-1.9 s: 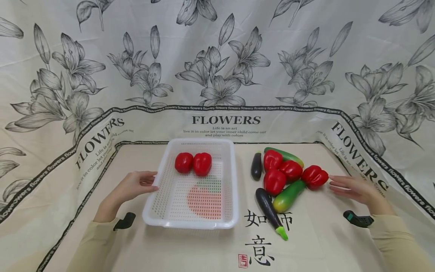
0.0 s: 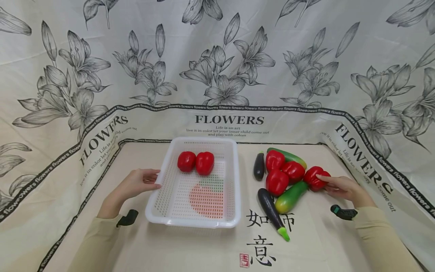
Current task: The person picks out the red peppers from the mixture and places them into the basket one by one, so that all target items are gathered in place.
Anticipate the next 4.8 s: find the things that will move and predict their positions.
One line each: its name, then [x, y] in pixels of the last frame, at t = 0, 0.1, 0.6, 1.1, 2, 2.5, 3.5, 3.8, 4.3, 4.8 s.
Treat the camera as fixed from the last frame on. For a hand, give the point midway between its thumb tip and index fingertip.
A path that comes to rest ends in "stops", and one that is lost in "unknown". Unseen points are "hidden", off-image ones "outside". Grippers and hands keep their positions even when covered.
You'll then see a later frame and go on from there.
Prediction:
red bell pepper: [317, 178] [317, 178] [318, 179] [320, 181] [321, 173] [313, 170] [290, 165] [282, 163] [271, 161] [257, 157]
right hand: [325, 179] [326, 179] [326, 180] [330, 180] [330, 170] [321, 167] [297, 161] [291, 160] [278, 159] [264, 154]

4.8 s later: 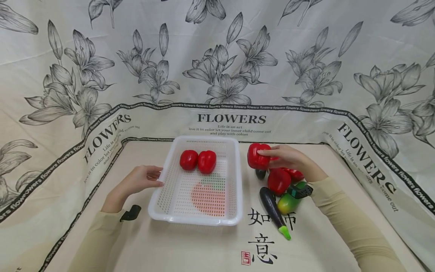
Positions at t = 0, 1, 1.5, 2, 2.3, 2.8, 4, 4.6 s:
red bell pepper: [259, 156] [231, 154] [220, 154] [211, 157] [207, 158] [199, 163] [187, 174] [185, 177]
right hand: [266, 153] [236, 149] [225, 150] [217, 154] [212, 156] [205, 159] [193, 168] [191, 171]

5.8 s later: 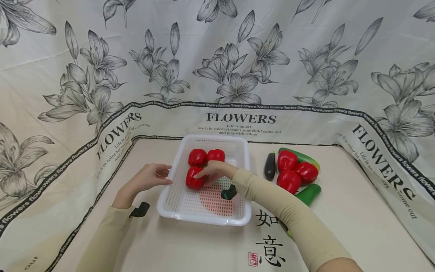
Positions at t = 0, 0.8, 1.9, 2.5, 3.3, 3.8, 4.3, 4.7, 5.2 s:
right hand: [206, 173] [205, 172] [223, 165] [243, 159] [275, 160] [297, 165] [305, 175] [309, 180] [307, 183]

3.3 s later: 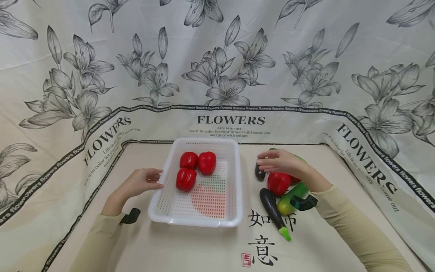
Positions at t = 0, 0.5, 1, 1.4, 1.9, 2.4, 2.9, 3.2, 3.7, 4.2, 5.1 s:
red bell pepper: [278, 183] [278, 183] [278, 183] [278, 183] [278, 183] [276, 181] [274, 180] [274, 179] [273, 180] stops
right hand: [265, 160] [286, 165] [294, 174] [298, 179] [296, 182] [291, 180] [288, 180] [286, 180] [285, 181] [283, 181] [280, 181]

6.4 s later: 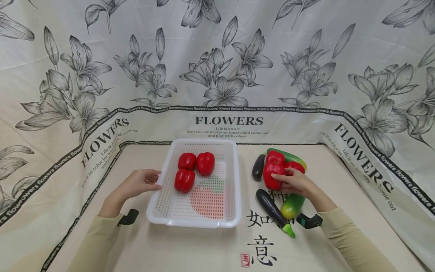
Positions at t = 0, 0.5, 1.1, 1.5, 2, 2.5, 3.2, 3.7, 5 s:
red bell pepper: [274, 176] [274, 171] [267, 165] [259, 164] [248, 163] [236, 162] [221, 164] [211, 166] [204, 177]
right hand: [284, 172] [283, 168] [277, 161] [269, 159] [257, 159] [245, 160] [230, 161] [218, 165] [209, 174]

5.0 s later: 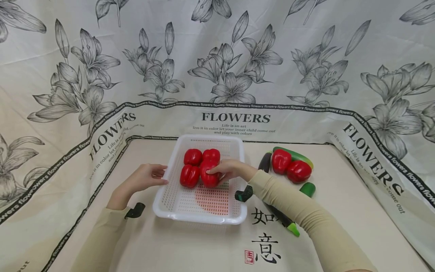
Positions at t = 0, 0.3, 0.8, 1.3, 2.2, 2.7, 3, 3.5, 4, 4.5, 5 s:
right hand: [215, 171] [215, 172] [215, 174] [217, 174] [222, 172] [229, 166] [237, 162] [256, 158] [275, 157] [290, 158] [307, 161]

